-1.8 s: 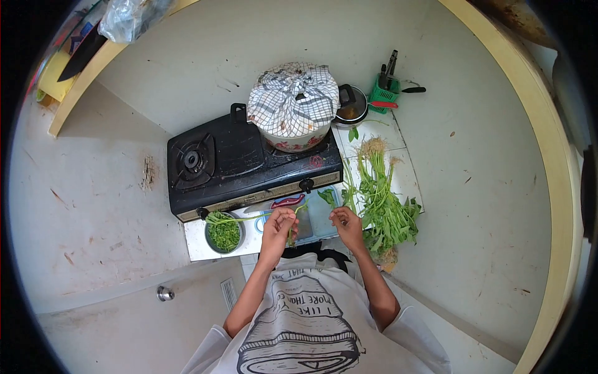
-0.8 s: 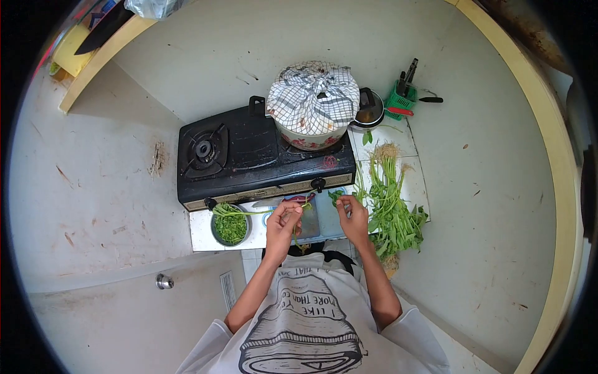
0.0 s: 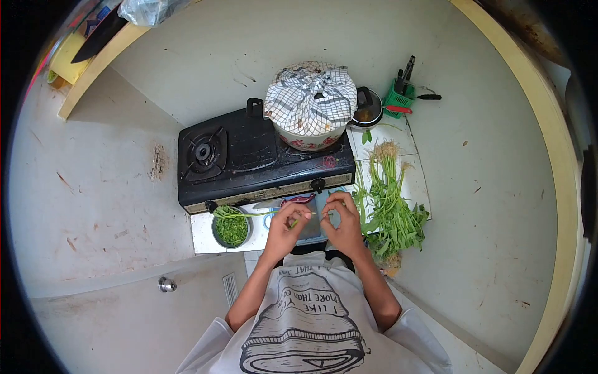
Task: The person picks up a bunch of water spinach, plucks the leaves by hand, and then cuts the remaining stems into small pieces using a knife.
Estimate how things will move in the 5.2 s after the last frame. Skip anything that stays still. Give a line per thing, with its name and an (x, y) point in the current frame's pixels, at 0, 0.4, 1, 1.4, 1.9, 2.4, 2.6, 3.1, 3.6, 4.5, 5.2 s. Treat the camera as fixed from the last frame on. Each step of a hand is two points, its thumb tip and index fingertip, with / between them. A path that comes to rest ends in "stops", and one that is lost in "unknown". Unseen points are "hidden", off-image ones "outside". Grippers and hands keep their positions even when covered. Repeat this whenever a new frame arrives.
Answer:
bare water spinach stem with root: (295, 222) (276, 218) (267, 221) (283, 214) (290, 229) (280, 219) stops
water spinach stalk with root: (254, 214) (254, 214) (254, 214) (254, 214) (254, 214) (254, 214) (251, 214) (272, 203) (302, 208) (316, 201) (295, 202)
left hand: (308, 217)/(307, 213) (286, 210)/(286, 209) (272, 208)/(273, 207) (249, 210)/(257, 204) (260, 237)/(263, 236) (261, 222)/(262, 218) (259, 212)/(260, 210) (286, 215)/(288, 212) (306, 227)/(306, 221) (312, 218)/(313, 216) (293, 212)/(293, 207)
right hand: (324, 218)/(327, 211) (328, 214)/(327, 210) (321, 222)/(322, 220) (304, 228)/(307, 227) (313, 228)/(311, 222) (319, 226)/(309, 214) (319, 226)/(310, 214) (306, 211)/(303, 203) (306, 213)/(309, 207) (316, 213)/(320, 212) (336, 216)/(341, 218)

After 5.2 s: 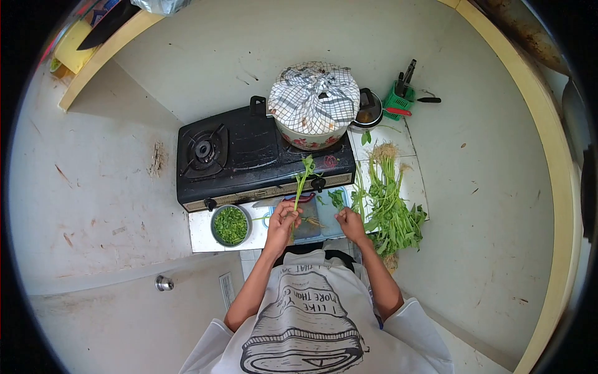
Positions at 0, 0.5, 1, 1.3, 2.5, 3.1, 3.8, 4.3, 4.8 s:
water spinach stalk with root: (297, 200) (299, 204) (306, 207) (306, 207) (302, 215) (311, 216) stops
left hand: (295, 210)/(296, 205) (296, 212)/(297, 207) (303, 215)/(303, 210) (303, 216)/(303, 211) (299, 221)/(299, 218) (306, 223)/(307, 217) (310, 226)/(309, 219) (310, 224)/(309, 217) (309, 221)/(309, 215)
right hand: (336, 216)/(341, 217) (335, 208)/(338, 202) (315, 211)/(312, 197) (312, 218)/(311, 210) (337, 222)/(338, 215) (332, 212)/(328, 206) (321, 217)/(322, 212) (320, 218)/(317, 211) (317, 218)/(318, 214)

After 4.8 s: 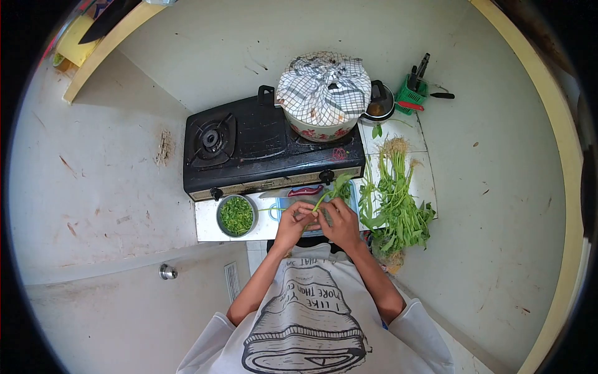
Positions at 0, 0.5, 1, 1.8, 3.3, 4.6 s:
water spinach stalk with root: (316, 209) (317, 212) (280, 206) (283, 208) (294, 198) (293, 200)
left hand: (315, 214)/(315, 209) (316, 215)/(317, 212) (278, 203)/(279, 199) (283, 204)/(283, 200) (293, 200)/(297, 197) (290, 202)/(295, 202)
right hand: (323, 212)/(325, 208) (324, 213)/(328, 209) (367, 200)/(366, 198) (349, 212)/(350, 210) (331, 199)/(332, 198) (345, 208)/(342, 205)

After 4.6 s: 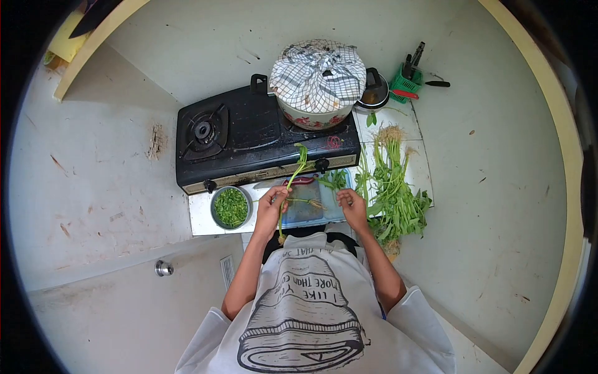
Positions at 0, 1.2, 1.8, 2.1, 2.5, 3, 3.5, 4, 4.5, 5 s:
water spinach stalk with root: (288, 189) (297, 190) (303, 194) (305, 194) (299, 193) (285, 190) (290, 190) (291, 191) (297, 191) (302, 193)
left hand: (286, 191)/(290, 191) (296, 193)/(298, 189) (300, 201)/(301, 196) (303, 201)/(304, 198) (298, 197)/(299, 195) (285, 192)/(286, 191) (288, 194)/(290, 193) (289, 194)/(292, 192) (295, 191)/(302, 193) (299, 193)/(306, 198)
right hand: (341, 197)/(338, 194) (334, 186)/(335, 179) (314, 188)/(315, 178) (315, 190)/(316, 185) (344, 177)/(343, 175) (360, 187)/(362, 186) (353, 194)/(356, 193) (353, 204)/(355, 201) (361, 176)/(360, 178) (327, 188)/(328, 180)

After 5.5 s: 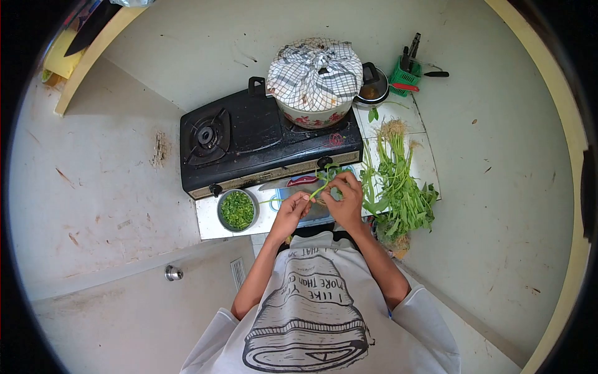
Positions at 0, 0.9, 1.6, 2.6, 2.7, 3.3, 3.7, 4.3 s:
water spinach stalk with root: (311, 197) (297, 193) (294, 193) (304, 194) (305, 194) (302, 196) (300, 199) (294, 198)
left hand: (308, 196)/(314, 203) (295, 192)/(302, 197) (292, 194)/(299, 196) (303, 197)/(305, 194) (302, 197)/(305, 195) (298, 197)/(303, 201) (299, 199)/(303, 205) (293, 195)/(298, 203)
right hand: (329, 190)/(331, 187) (359, 180)/(360, 178) (347, 199)/(344, 191) (346, 179)/(343, 170) (342, 184)/(338, 174) (336, 194)/(332, 175) (335, 197)/(333, 192) (343, 182)/(343, 178)

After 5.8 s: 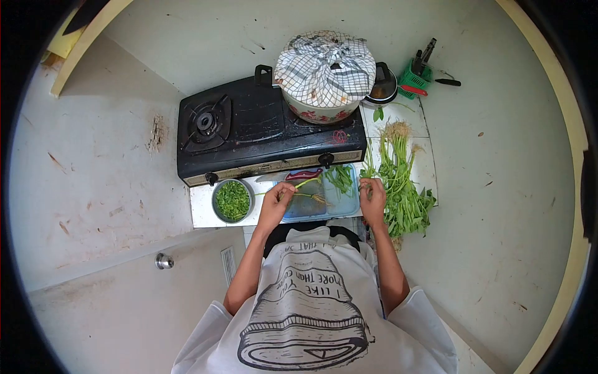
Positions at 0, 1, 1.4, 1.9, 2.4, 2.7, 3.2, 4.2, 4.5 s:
bare water spinach stem with root: (301, 194) (301, 194) (301, 194) (301, 194) (301, 194) (301, 194) (251, 209) (184, 212) (168, 218)
water spinach stalk with root: (292, 189) (297, 201) (282, 194) (283, 193) (281, 188) (276, 197) (277, 193) (280, 202) (259, 209)
left hand: (293, 189)/(296, 193) (297, 203)/(299, 202) (282, 194)/(286, 197) (284, 194)/(287, 198) (272, 181)/(273, 180) (262, 191)/(263, 191) (277, 204)/(280, 202) (288, 206)/(290, 207) (284, 203)/(289, 214)
right hand: (364, 188)/(363, 181) (333, 202)/(335, 198) (342, 195)/(341, 193) (333, 186)/(328, 180) (309, 208)/(308, 200) (313, 210)/(310, 205) (311, 201)/(309, 195) (305, 208)/(305, 198) (298, 200)/(303, 187)

